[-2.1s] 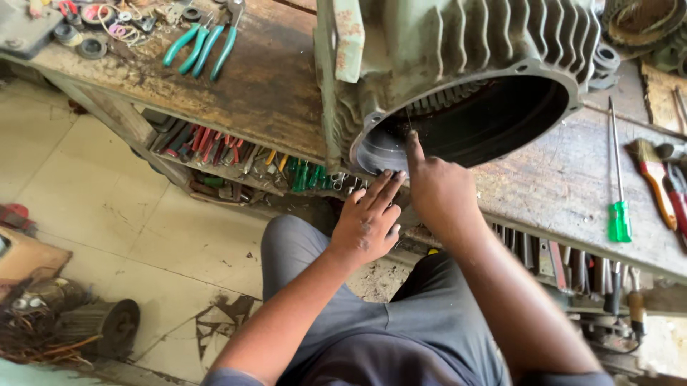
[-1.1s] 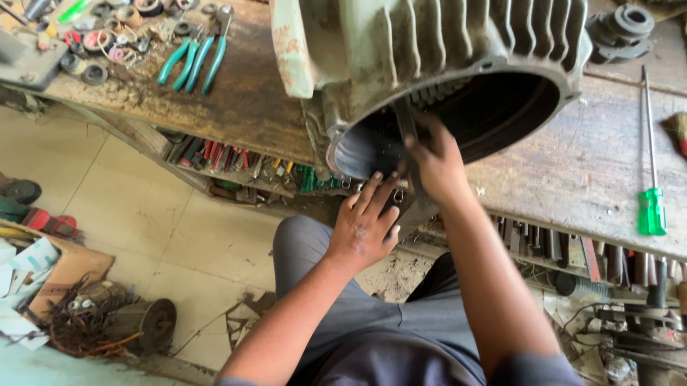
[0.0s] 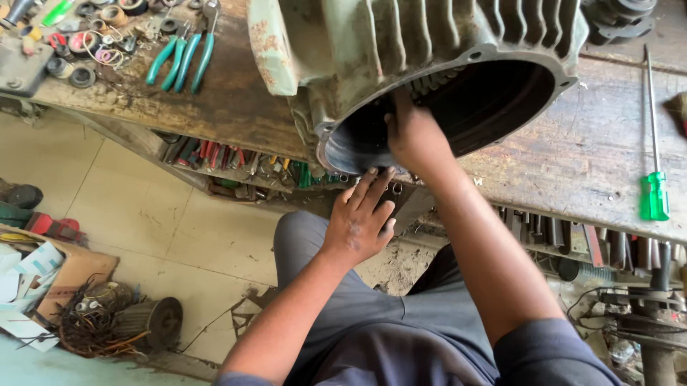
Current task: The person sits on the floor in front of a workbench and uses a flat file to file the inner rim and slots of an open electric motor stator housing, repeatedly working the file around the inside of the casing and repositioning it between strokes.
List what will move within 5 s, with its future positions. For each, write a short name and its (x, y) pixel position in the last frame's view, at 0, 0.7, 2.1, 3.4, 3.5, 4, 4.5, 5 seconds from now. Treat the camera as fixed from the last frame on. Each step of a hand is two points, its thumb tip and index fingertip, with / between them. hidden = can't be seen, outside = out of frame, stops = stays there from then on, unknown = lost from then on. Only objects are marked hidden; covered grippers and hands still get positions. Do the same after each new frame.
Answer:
flat metal file blade: (401, 92) (395, 115) (389, 133) (411, 192) (403, 190) (415, 162) (398, 150) (399, 134)
left hand: (389, 221)/(386, 207) (384, 236)/(385, 212) (365, 222)/(357, 212) (362, 215)/(353, 214) (362, 214)/(354, 213) (368, 212)/(361, 212) (381, 214)/(373, 210) (387, 216)/(380, 213)
right hand: (394, 129)/(397, 103) (401, 175)/(404, 118) (394, 173)/(394, 127) (438, 257)/(439, 218) (432, 256)/(430, 216) (437, 242)/(441, 203) (417, 227)/(412, 172) (410, 200)/(408, 144)

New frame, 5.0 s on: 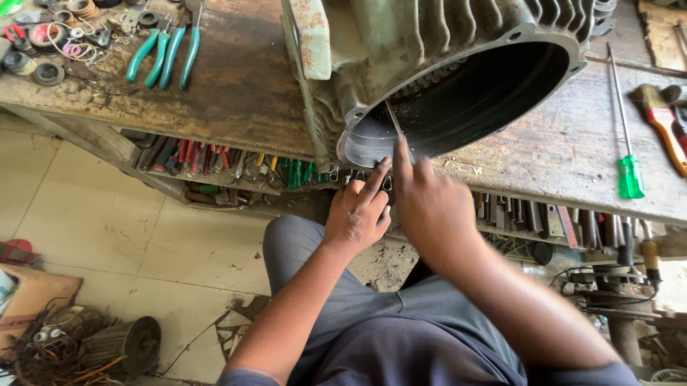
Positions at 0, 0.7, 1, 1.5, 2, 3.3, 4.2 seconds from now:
flat metal file blade: (397, 128) (395, 123) (401, 121) (396, 131) (396, 132) (383, 137) (376, 123)
left hand: (385, 210)/(378, 207) (381, 209)/(377, 204) (379, 209)/(375, 205) (377, 215)/(371, 207) (378, 216)/(371, 203) (357, 213)/(349, 210) (360, 210)/(351, 208)
right hand: (410, 193)/(407, 137) (404, 167)/(398, 110) (404, 171)/(399, 108) (407, 160)/(403, 125) (403, 164)/(405, 131) (391, 188)/(395, 146) (379, 147)/(379, 113)

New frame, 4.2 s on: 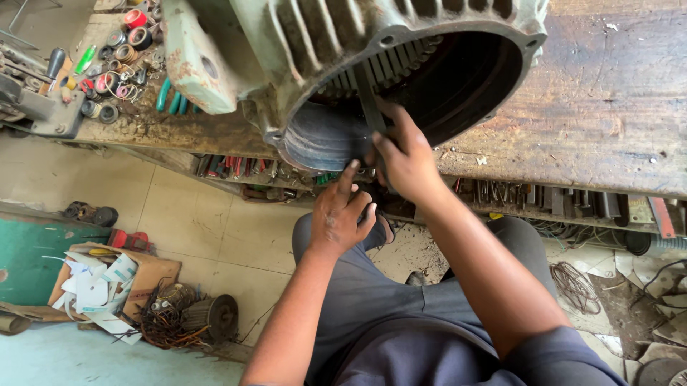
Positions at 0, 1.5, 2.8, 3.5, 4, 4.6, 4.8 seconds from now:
flat metal file blade: (374, 116) (371, 106) (379, 119) (375, 124) (378, 112) (374, 110) (366, 93)
left hand: (372, 205)/(361, 204) (380, 194)/(369, 194) (387, 200)/(381, 187) (385, 207)/(385, 175) (391, 201)/(384, 193) stops
right hand: (377, 140)/(377, 104) (380, 132)/(378, 97) (402, 172)/(396, 138) (396, 191)/(389, 139) (393, 160)/(383, 100) (390, 168)/(382, 113) (385, 160)/(380, 108)

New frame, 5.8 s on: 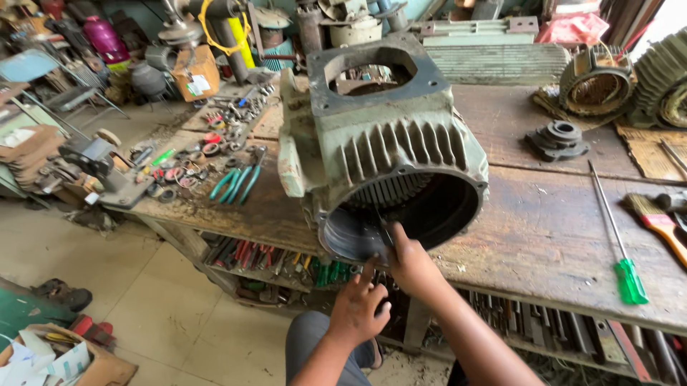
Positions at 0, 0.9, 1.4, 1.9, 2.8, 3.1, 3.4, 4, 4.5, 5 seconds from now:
flat metal file blade: (386, 234) (375, 226) (384, 236) (384, 228) (380, 219) (372, 207) (379, 217) (392, 239) (388, 227) (388, 229)
right hand: (390, 254)/(390, 231) (388, 277)/(388, 240) (391, 267)/(396, 240) (398, 272)/(397, 243) (389, 260)/(391, 234) (381, 254)/(384, 223) (385, 266)/(388, 232) (393, 256)/(398, 236) (386, 244)/(391, 227) (396, 262)/(397, 227)

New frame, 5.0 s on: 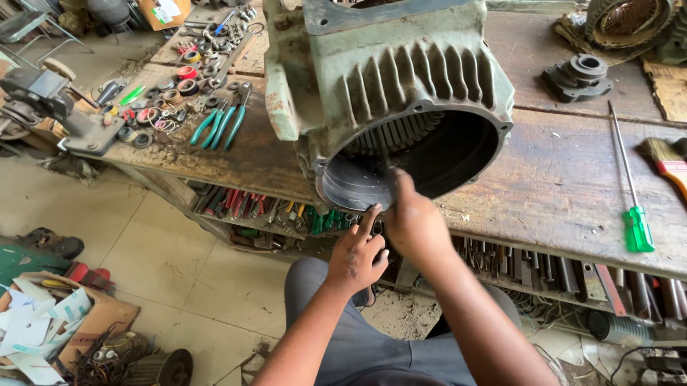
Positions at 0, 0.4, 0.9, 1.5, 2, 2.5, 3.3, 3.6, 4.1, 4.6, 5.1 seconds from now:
flat metal file blade: (389, 175) (376, 178) (377, 168) (372, 150) (384, 187) (381, 180) (360, 182) (354, 177) (364, 187) (348, 161) (347, 164)
left hand: (386, 253)/(379, 248) (387, 260)/(384, 237) (389, 255)/(390, 240) (392, 254)/(384, 249) (389, 255)/(382, 249) (386, 257)/(378, 250) (372, 223)/(354, 200) (361, 207)/(348, 207) (357, 224)/(347, 223) (349, 183)/(335, 185) (353, 179)/(335, 179)
right hand: (396, 209)/(399, 172) (386, 238)/(384, 191) (380, 211)/(378, 165) (383, 200)/(381, 164) (385, 201)/(384, 175) (381, 201)/(385, 175) (380, 210)/(384, 200) (370, 215)/(372, 205) (369, 218)/(375, 212) stops

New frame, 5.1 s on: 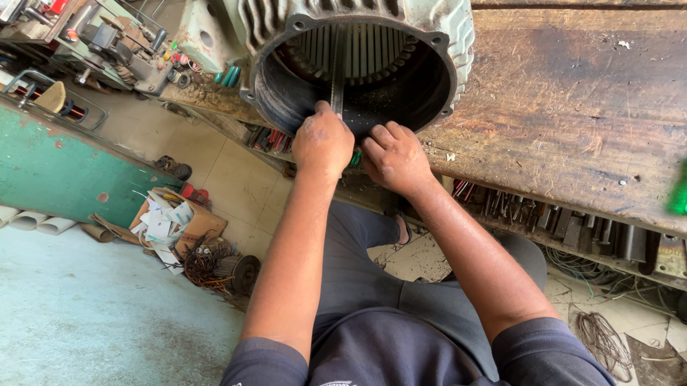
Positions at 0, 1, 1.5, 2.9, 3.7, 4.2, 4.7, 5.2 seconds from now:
flat metal file blade: (337, 94) (339, 86) (341, 95) hidden (355, 114) (375, 148) (405, 134) (383, 108)
left hand: (342, 111)/(326, 111) (346, 98)/(332, 95) (352, 107)/(335, 97) (347, 102)/(342, 97) (362, 150)/(351, 141) (387, 205)/(374, 156) (378, 174)/(359, 126) (374, 173)/(372, 142)
right hand: (359, 150)/(363, 143) (360, 151)/(363, 143) (361, 151)/(364, 142) (362, 153)/(366, 145) (365, 144)/(371, 128) (387, 185)/(392, 154) (413, 183)/(421, 141) (385, 173)/(393, 117)

